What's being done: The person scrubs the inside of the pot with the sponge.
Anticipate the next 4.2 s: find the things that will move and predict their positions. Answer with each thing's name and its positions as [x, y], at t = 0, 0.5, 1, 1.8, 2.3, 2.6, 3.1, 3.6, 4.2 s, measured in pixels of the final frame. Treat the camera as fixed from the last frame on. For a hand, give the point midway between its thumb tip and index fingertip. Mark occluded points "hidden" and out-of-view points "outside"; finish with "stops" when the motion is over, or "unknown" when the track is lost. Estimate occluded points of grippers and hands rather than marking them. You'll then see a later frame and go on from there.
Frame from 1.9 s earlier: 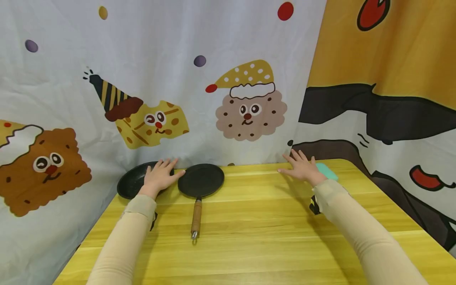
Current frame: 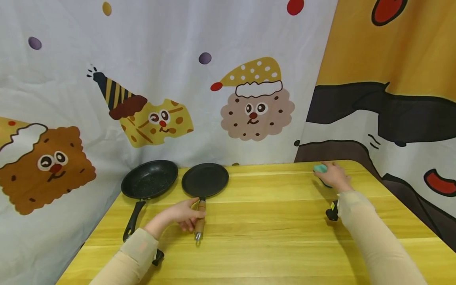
flat black pan with wooden handle: [204, 183] [205, 183] [205, 183] [207, 183] [213, 184] [220, 185] [231, 184] [236, 183] [236, 184]
teal sponge: [325, 173] [324, 173] [323, 172] [306, 170] [297, 170] [292, 169] [278, 171] [262, 175] [254, 181]
left hand: [202, 206] [203, 206] [203, 208] [206, 208] [213, 209] [219, 210] [232, 216] [241, 218] [240, 210]
right hand: [320, 167] [324, 170] [323, 171] [306, 169] [296, 168] [291, 167] [276, 169] [259, 175] [251, 181]

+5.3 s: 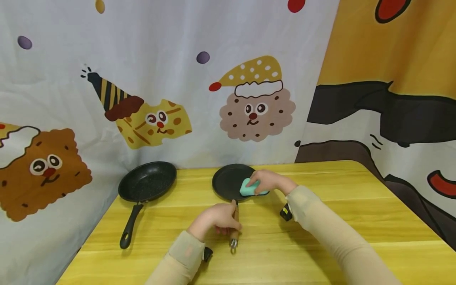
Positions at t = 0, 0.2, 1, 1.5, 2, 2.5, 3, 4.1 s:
teal sponge: [253, 188] [253, 188] [248, 189] [247, 190] [241, 191] [238, 191] [235, 192] [222, 189]
right hand: [252, 191] [251, 191] [247, 193] [246, 194] [240, 195] [236, 196] [232, 196] [221, 193]

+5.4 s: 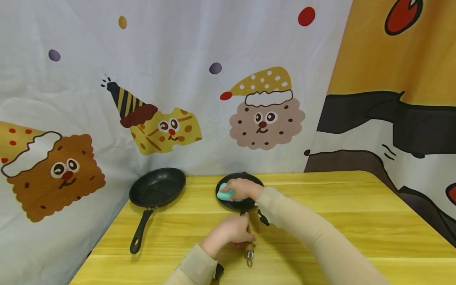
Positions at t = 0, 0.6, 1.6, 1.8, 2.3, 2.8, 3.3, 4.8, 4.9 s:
teal sponge: [227, 192] [225, 189] [234, 182] [239, 182] [247, 183] [255, 187] [260, 191] [260, 201] [259, 201]
right hand: [225, 197] [223, 191] [234, 184] [238, 182] [245, 184] [250, 187] [253, 192] [253, 205] [252, 206]

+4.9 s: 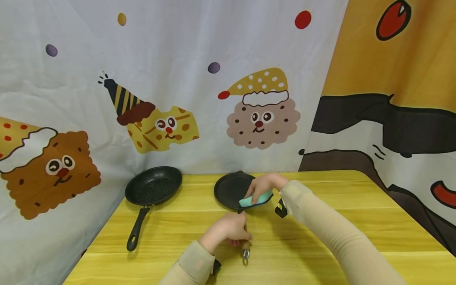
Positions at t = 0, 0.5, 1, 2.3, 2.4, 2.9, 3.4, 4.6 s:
teal sponge: [256, 199] [250, 201] [243, 201] [235, 199] [234, 199] [228, 198] [227, 197] [222, 189]
right hand: [248, 203] [243, 205] [238, 204] [231, 204] [230, 203] [225, 201] [224, 200] [220, 192]

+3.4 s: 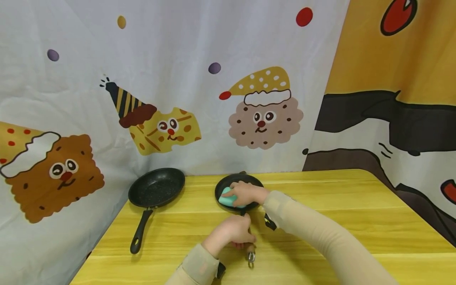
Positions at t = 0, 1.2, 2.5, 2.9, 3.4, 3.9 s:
teal sponge: [229, 198] [224, 190] [231, 182] [237, 182] [246, 184] [255, 187]
right hand: [227, 201] [223, 193] [229, 184] [235, 182] [243, 183] [249, 186]

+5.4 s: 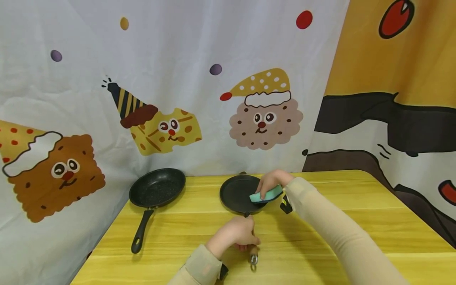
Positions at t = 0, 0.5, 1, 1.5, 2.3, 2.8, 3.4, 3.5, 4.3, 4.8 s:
teal sponge: [266, 195] [266, 198] [264, 201] [260, 203] [251, 204] [246, 203] [240, 202] [239, 201] [235, 200] [232, 198]
right hand: [259, 198] [259, 203] [257, 206] [253, 207] [245, 208] [241, 207] [236, 205] [236, 205] [232, 204] [229, 201]

